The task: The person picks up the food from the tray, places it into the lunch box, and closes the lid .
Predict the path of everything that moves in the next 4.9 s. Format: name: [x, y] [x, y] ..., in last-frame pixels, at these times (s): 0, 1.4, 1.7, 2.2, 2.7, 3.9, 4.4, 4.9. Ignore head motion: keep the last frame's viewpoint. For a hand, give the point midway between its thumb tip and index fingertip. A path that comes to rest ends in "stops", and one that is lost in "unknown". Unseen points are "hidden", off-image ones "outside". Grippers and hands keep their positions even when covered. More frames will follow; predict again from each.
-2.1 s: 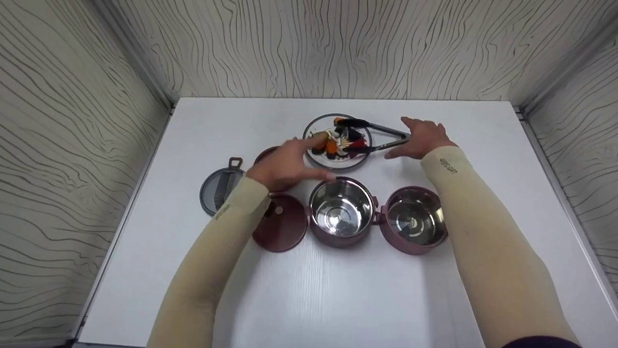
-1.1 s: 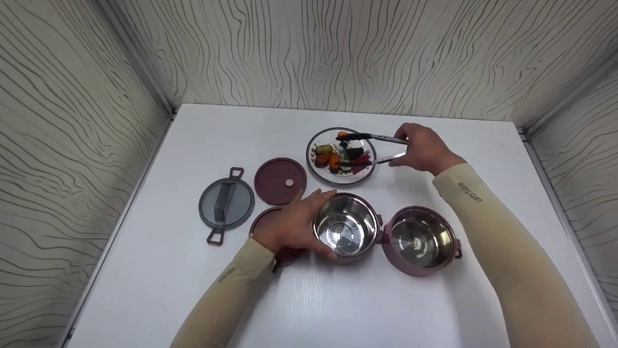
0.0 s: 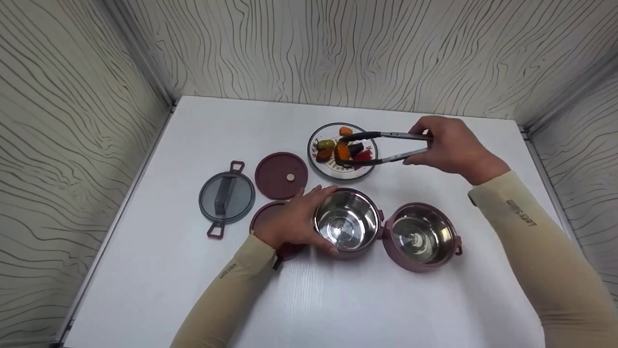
black-tipped metal tongs: [383, 148] [367, 217] [393, 177] [371, 144] [354, 159] [365, 157] [393, 167] [368, 207]
orange roe sushi: [343, 151] [326, 224] stops
reddish-brown roe sushi: [323, 155] [323, 155] [323, 155] [323, 155] [323, 155] [331, 152] [355, 169] [355, 222]
right hand: [415, 162] [391, 225] [415, 192] [390, 163] [375, 176] [390, 179] [424, 185] [397, 211]

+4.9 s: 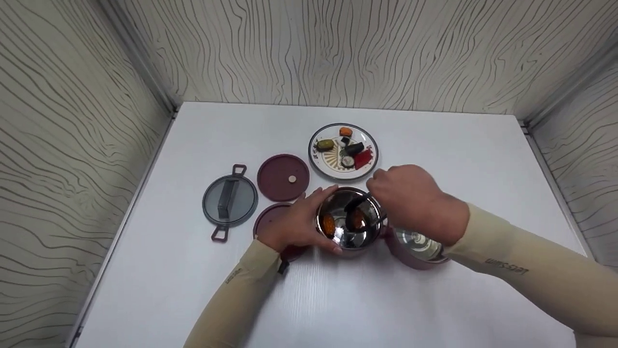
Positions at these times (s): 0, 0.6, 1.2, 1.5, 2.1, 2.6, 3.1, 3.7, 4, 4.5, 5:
black-tipped metal tongs: [370, 206] [356, 219] [387, 154] [372, 130] [351, 149] [353, 150] [367, 146] [395, 185] [380, 200] [367, 211] [370, 215]
reddish-brown roe sushi: [357, 221] [344, 225] stops
green-topped sushi: [324, 145] [324, 145] [324, 145] [324, 145] [324, 145] [325, 144] [328, 146] [357, 203] [356, 220] [354, 224] [356, 226]
right hand: [399, 209] [374, 208] [416, 169] [396, 147] [371, 166] [373, 167] [392, 161] [426, 192] [413, 198] [391, 200] [392, 204]

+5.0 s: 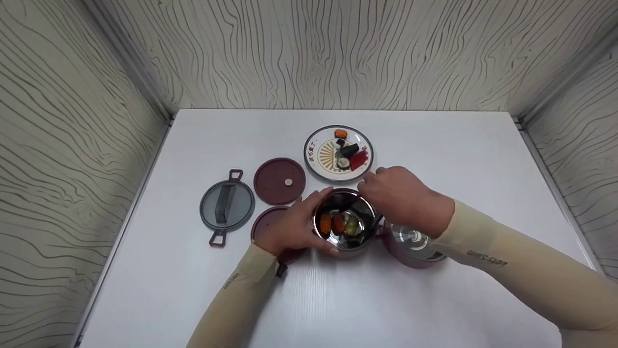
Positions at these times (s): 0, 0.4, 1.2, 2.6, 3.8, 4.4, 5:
black-tipped metal tongs: [365, 215] [392, 177] [421, 143] [379, 152] [409, 146] [483, 204] [450, 219]
dark-topped nigiri sushi: [350, 150] [350, 150] [350, 150] [350, 150] [368, 144] [432, 204] [414, 222]
left hand: [343, 227] [343, 227] [344, 226] [421, 255] [427, 238] stops
right hand: [386, 204] [424, 187] [448, 160] [402, 168] [439, 164] [513, 224] [479, 235]

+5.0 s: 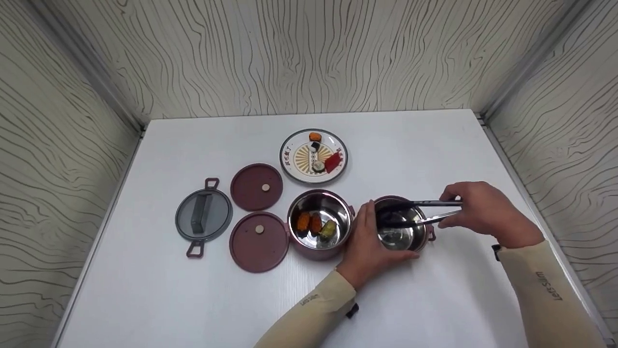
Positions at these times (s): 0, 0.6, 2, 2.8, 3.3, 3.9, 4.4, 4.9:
black-tipped metal tongs: [422, 213] [443, 150] [357, 153] [351, 153] [382, 152] [429, 172] [441, 208] [417, 217]
red tuna nigiri sushi: [333, 162] [333, 162] [333, 162] [325, 161] [348, 157] [386, 177] [401, 221] [389, 232]
right hand: [449, 227] [467, 169] [383, 160] [377, 160] [412, 159] [460, 184] [472, 217] [450, 223]

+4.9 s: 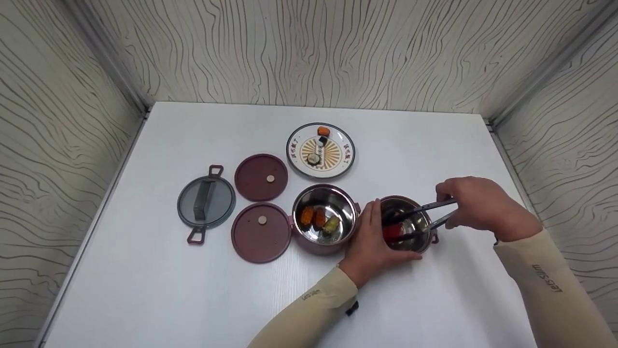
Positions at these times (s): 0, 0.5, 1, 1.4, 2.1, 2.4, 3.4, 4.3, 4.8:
black-tipped metal tongs: [423, 218] [445, 202] [386, 141] [356, 132] [353, 133] [358, 132] [407, 157] [434, 207] [429, 211]
small orange salmon sushi: [323, 131] [323, 131] [323, 131] [323, 131] [323, 129] [328, 129] [364, 164] [404, 219] [400, 221]
right hand: [456, 227] [477, 214] [412, 156] [378, 147] [375, 149] [382, 149] [437, 169] [474, 213] [468, 216]

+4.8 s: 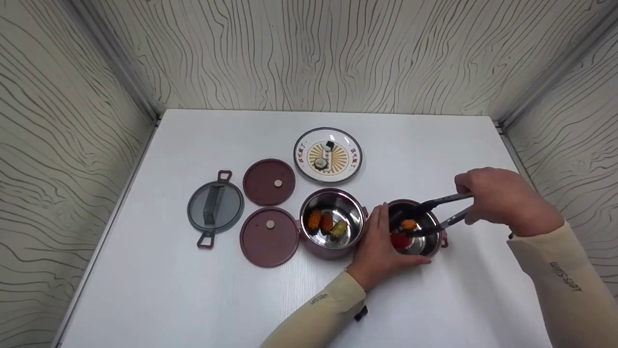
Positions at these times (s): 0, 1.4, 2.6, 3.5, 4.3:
black-tipped metal tongs: [437, 215] [354, 148] [398, 157] [456, 228] [445, 188]
small seaweed maki roll: [329, 145] [329, 145] [357, 156] [426, 234] [422, 235]
right hand: [478, 220] [378, 161] [426, 172] [499, 239] [477, 202]

